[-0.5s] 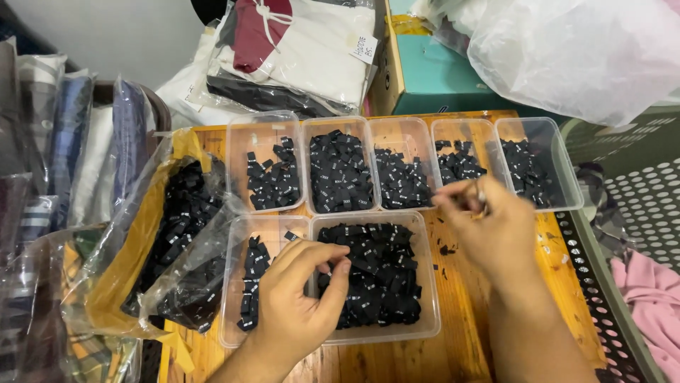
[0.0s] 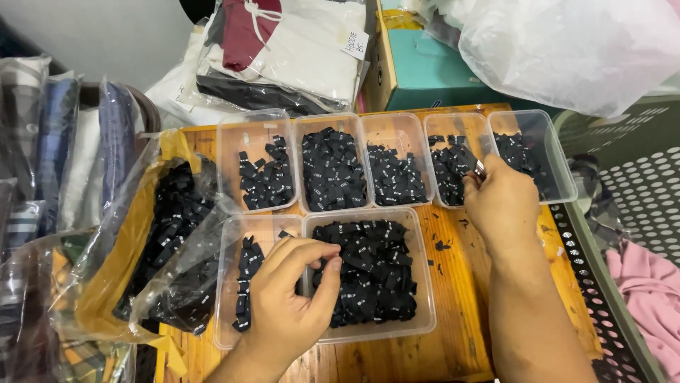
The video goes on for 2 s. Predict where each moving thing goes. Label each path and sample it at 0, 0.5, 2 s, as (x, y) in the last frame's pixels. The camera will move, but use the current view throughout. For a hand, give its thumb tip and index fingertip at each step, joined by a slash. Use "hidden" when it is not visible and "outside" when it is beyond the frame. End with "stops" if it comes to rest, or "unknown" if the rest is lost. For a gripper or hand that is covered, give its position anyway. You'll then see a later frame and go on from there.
black thread snips: (478, 170) (385, 263) (425, 223)
left hand: (334, 257)/(338, 251) (334, 257)/(335, 248) (345, 268)/(340, 247)
right hand: (471, 178)/(487, 186) (375, 261)/(365, 245) (380, 247)/(414, 246)

